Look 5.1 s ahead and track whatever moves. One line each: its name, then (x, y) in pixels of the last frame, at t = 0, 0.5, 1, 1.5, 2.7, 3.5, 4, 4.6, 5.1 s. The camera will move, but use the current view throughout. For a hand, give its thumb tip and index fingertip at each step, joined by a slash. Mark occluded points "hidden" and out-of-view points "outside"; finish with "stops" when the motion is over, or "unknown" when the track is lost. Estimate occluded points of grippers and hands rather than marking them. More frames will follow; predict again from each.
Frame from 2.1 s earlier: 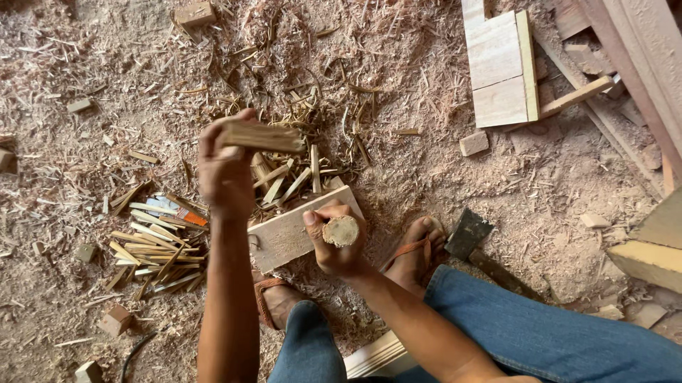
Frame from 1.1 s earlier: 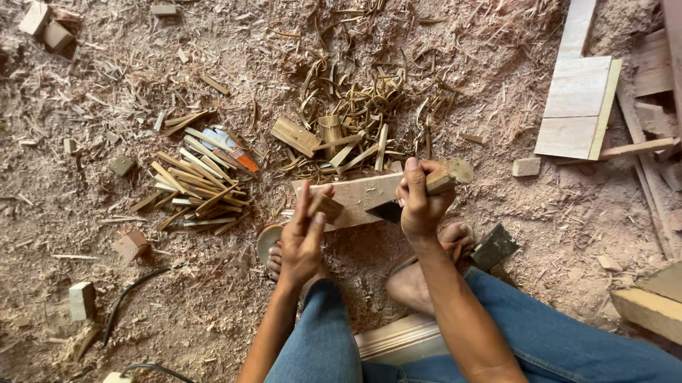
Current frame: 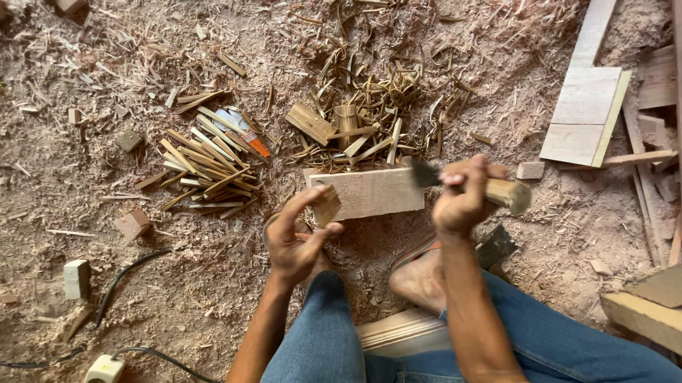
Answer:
chisel with wooden handle: (469, 185) (456, 244) (444, 242) (445, 286) (442, 216) (451, 232) (442, 226) (453, 267) (406, 216)
short flat bamboo piece: (326, 204) (363, 215) (364, 215) hidden (353, 202) (360, 204) hidden hidden hidden
left hand: (340, 227)/(322, 196) (360, 226)/(363, 194) (360, 226)/(364, 193) (361, 227)/(371, 208) (359, 211)/(350, 206) (362, 212)/(351, 196) (361, 214)/(369, 191) (363, 215)/(366, 198) (357, 208)/(361, 179)
right hand: (475, 160)/(466, 180) (444, 231)/(451, 240) (420, 225)/(429, 235) (404, 255)/(417, 267) (428, 196)/(440, 213) (432, 215)/(441, 230) (416, 203)/(428, 220) (410, 264)/(421, 279) (378, 198)/(389, 210)

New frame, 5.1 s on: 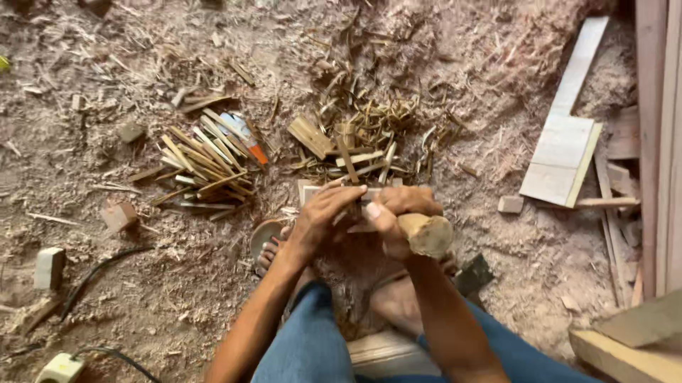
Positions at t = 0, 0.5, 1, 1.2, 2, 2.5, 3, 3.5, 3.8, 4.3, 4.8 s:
chisel with wooden handle: (405, 221) (385, 201) (430, 204) (433, 215) (436, 229) (423, 251) (421, 233) (404, 246) (395, 209) (382, 194) (366, 195)
short flat bamboo piece: hidden hidden (322, 176) (328, 182) (354, 205) hidden hidden hidden hidden hidden hidden
left hand: (356, 214)/(363, 186) (360, 214)/(366, 185) (320, 183)/(316, 159) (338, 199)/(338, 181) (350, 212)/(355, 185) (368, 209)/(367, 191) (361, 204)/(367, 191) (359, 219)/(364, 194) (355, 205)/(361, 180) (344, 207)/(348, 187) (335, 217)/(340, 195)
right hand: (380, 202)/(390, 214) (372, 197)/(383, 209) (419, 181)/(427, 199) (420, 196)/(429, 214) (416, 215)/(424, 226) (383, 231)/(407, 239) (374, 236)/(394, 246) (378, 239)/(392, 254) (371, 200)/(378, 214) (354, 187)/(359, 205) (338, 183)/(341, 199)

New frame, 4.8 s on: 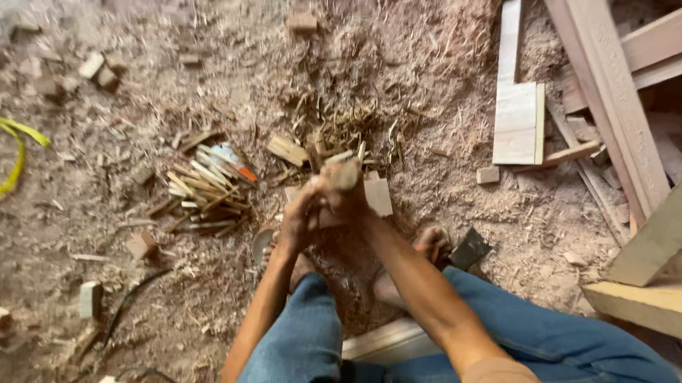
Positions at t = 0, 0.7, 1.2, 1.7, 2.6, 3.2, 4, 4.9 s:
chisel with wooden handle: (339, 178) (400, 165) (393, 162) (378, 164) (342, 169) (349, 183) (380, 167) (366, 196)
short flat bamboo piece: hidden (309, 175) (330, 185) hidden hidden hidden (330, 192) (331, 201)
left hand: (319, 204)/(319, 183) (307, 180)/(307, 162) (331, 187)/(330, 175) (332, 189)/(333, 173) (337, 182)/(339, 163) (328, 201)/(319, 169) (334, 206)/(329, 205) (332, 231)/(332, 213)
right hand: (312, 169)/(319, 185) (401, 149)/(409, 164) (378, 154)/(391, 165) (357, 158)/(369, 166) (314, 162)/(320, 160) (330, 187)/(338, 192) (382, 143)/(381, 162) (348, 197)/(355, 206)

